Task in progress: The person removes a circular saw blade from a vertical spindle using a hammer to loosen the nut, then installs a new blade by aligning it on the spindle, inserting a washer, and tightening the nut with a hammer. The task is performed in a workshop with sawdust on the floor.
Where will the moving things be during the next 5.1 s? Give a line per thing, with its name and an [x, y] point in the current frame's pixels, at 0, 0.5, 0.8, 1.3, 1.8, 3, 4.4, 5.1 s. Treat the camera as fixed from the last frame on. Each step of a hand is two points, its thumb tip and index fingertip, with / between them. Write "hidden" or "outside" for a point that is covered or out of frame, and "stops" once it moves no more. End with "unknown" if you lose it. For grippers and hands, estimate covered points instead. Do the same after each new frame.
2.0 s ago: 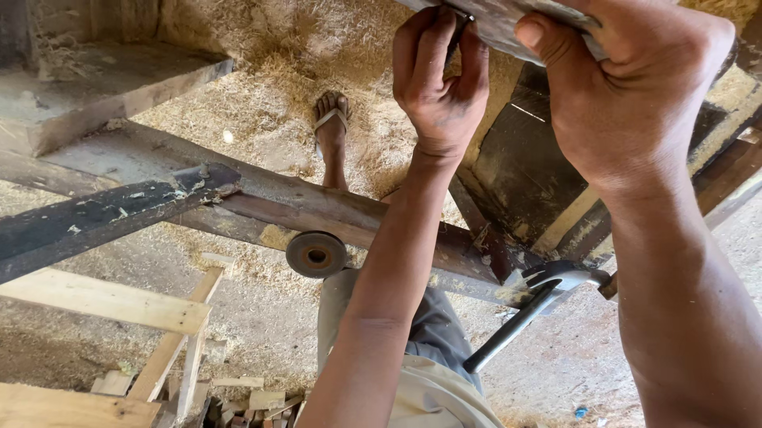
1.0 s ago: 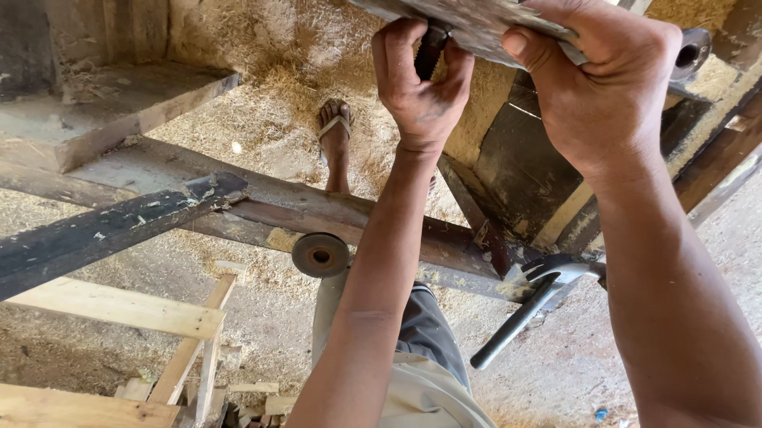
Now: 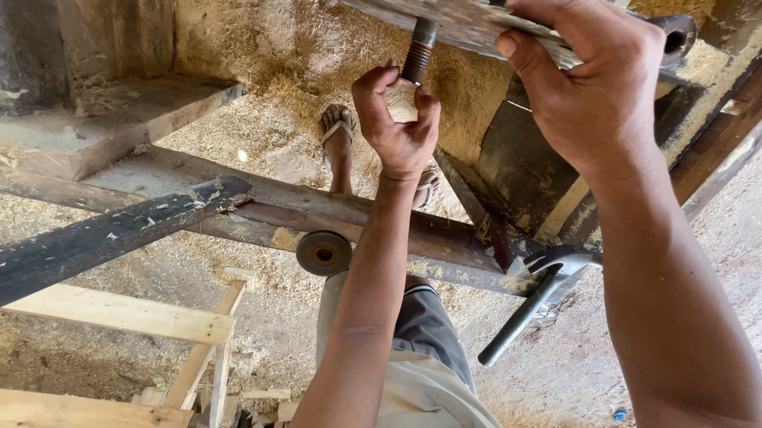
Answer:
circular saw blade: [446, 17] [462, 5] stops
small metal ring washer: [410, 81] [413, 123] [448, 260] [499, 331] [498, 362] outside [454, 230] [462, 267]
left hand: [420, 87]/[400, 72] [418, 133]/[413, 116] [433, 278]/[455, 247] [478, 363]/[534, 329] [476, 386]/[531, 355] [486, 387]/[531, 381] [429, 223]/[466, 207] [425, 263]/[477, 228]
right hand: [511, 41]/[515, 9] [592, 192]/[583, 185] [501, 273]/[489, 247] [517, 331]/[498, 334] [529, 362]/[506, 356] outside [500, 284]/[548, 248] [541, 299]/[581, 269]

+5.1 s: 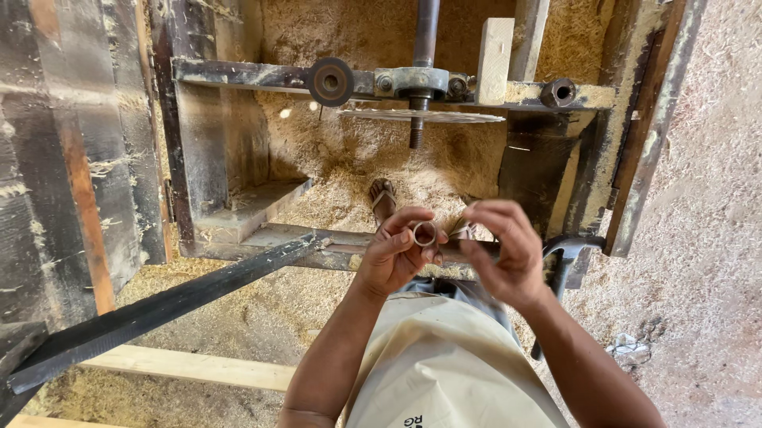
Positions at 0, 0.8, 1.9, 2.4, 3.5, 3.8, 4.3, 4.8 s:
circular saw blade: [419, 115] [407, 133] [476, 214] [544, 274] [559, 321] [561, 322] [557, 333] [543, 310]
small metal ring washer: [424, 233] [389, 266] [399, 317] [561, 346] [621, 395] [558, 323] [554, 334] [544, 315]
left hand: [405, 233]/[427, 214] [382, 268]/[391, 253] [377, 313]/[415, 311] [556, 355]/[571, 338] [612, 407]/[635, 381] outside/[499, 418] [505, 298]/[526, 315] [505, 299]/[522, 315]
right hand: [463, 240]/[466, 217] [437, 130]/[433, 128] [541, 234]/[533, 229] [620, 332]/[618, 332] [642, 376]/[637, 380] [653, 380]/[645, 382] [644, 383]/[634, 381] [683, 398]/[700, 400]

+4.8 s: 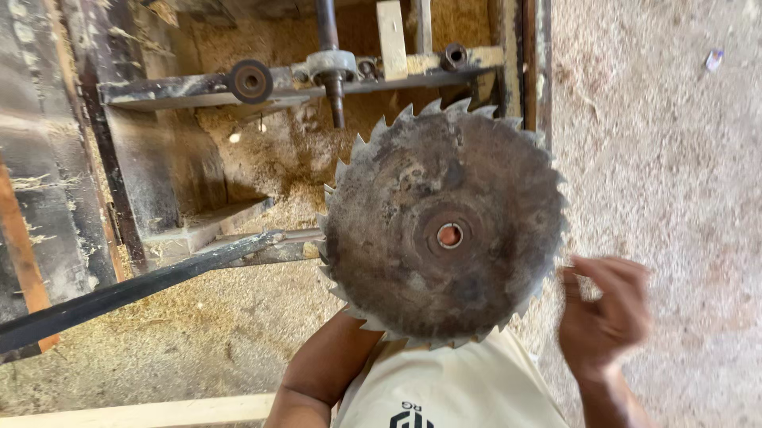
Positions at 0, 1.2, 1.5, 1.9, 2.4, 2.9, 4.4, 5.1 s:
circular saw blade: [446, 231] [446, 236] [445, 234] [440, 237] [436, 234] [409, 236] [360, 273] [353, 251]
small metal ring washer: [449, 235] [448, 240] [446, 239] [444, 242] [444, 245] [478, 270] [440, 300] hidden
left hand: [411, 231]/[429, 241] [407, 228]/[425, 237] [407, 228]/[426, 238] [409, 227]/[427, 237] [405, 230]/[423, 240] [377, 232]/[397, 237] [327, 268]/[347, 266] [325, 247]/[347, 246]
right hand: [561, 257]/[573, 252] [451, 255]/[452, 228] [450, 252]/[451, 225] [444, 259]/[453, 226] [448, 264]/[449, 243] [501, 264]/[478, 262] [456, 309]/[438, 290] [496, 208]/[491, 227]

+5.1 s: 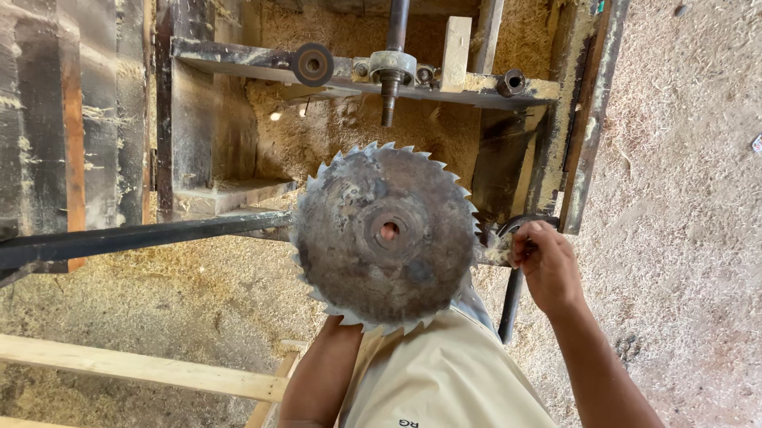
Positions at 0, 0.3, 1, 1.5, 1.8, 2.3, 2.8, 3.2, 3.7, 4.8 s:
circular saw blade: [387, 234] [399, 204] [402, 25] [402, 13] [399, 7] outside [412, 4] [413, 28] [421, 80] [421, 80]
small metal ring washer: hidden hidden hidden hidden hidden [487, 70] [466, 108] [454, 119] [452, 127] [382, 132]
left hand: [359, 225]/[378, 229] [366, 194]/[386, 199] [341, 13]/[339, 21] [343, 4]/[342, 6] outside [326, 0]/outside [351, 19]/[348, 18] [353, 25]/[352, 19] [340, 16]/[328, 3] [391, 137]/[376, 123]
right hand: [531, 224]/[522, 241] [483, 244]/[472, 236] [465, 42]/[460, 52] [460, 21]/[464, 34] [465, 22]/[470, 25] [488, 68]/[481, 65] [481, 98]/[462, 99] [470, 109]/[451, 113] [462, 119]/[453, 120] [533, 215]/[538, 210]

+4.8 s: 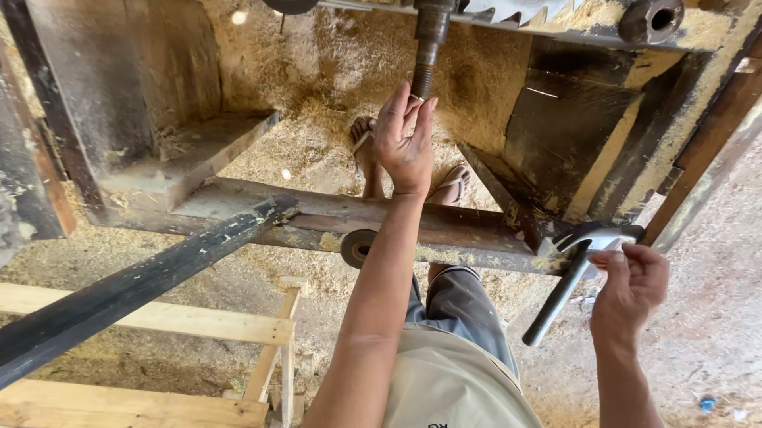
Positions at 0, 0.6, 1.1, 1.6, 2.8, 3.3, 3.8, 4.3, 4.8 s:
small metal ring washer: [417, 99] [418, 85] [419, 69] [417, 66] hidden [414, 62] hidden hidden hidden
steel claw hammer: [571, 273] [571, 273] [573, 275] [556, 258] [482, 126] [496, 122] [473, 114] [481, 123] [474, 116]
left hand: [430, 107]/[409, 85] [435, 87]/[412, 70] [437, 79]/[412, 66] [435, 68]/[409, 63] [432, 67]/[405, 61] [430, 64]/[409, 62] stops
right hand: [619, 251]/[627, 245] [567, 272]/[594, 273] [566, 273]/[588, 270] [535, 257]/[534, 242] [446, 121]/[453, 95] [462, 126]/[464, 114] [443, 119]/[451, 100] [449, 122]/[457, 103] [440, 118]/[452, 96]

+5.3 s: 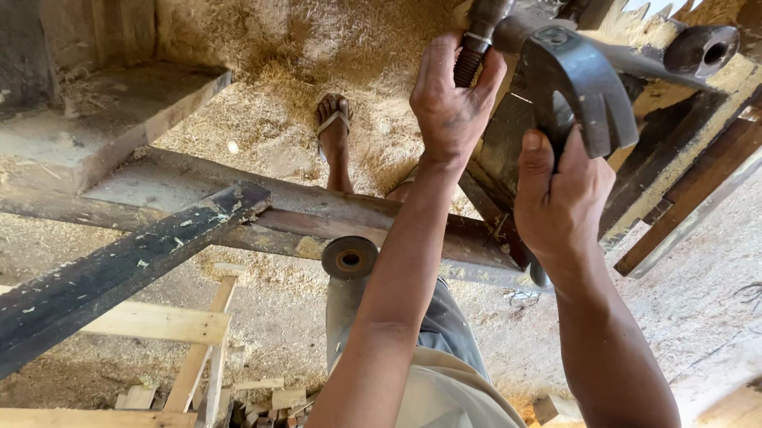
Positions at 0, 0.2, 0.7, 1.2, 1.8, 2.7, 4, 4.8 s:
small metal ring washer: [477, 38] [478, 37] [480, 35] [481, 33] hidden hidden hidden [492, 31]
steel claw hammer: [555, 133] [534, 122] [535, 119] [562, 135] [543, 134] [543, 138] [538, 138] [603, 165]
left hand: [496, 45]/[471, 37] [500, 46]/[477, 34] [497, 44]/[479, 42] [502, 48]/[463, 26] [503, 45]/[468, 28] [504, 50]/[474, 33] [504, 47]/[483, 49] [480, 26]/[493, 36]
right hand: [537, 128]/[539, 126] [522, 122]/[535, 110] [520, 118]/[536, 94] [545, 133]/[546, 137] [526, 127]/[550, 102] [522, 132]/[547, 110] [524, 125]/[542, 106] [594, 157]/[583, 166]

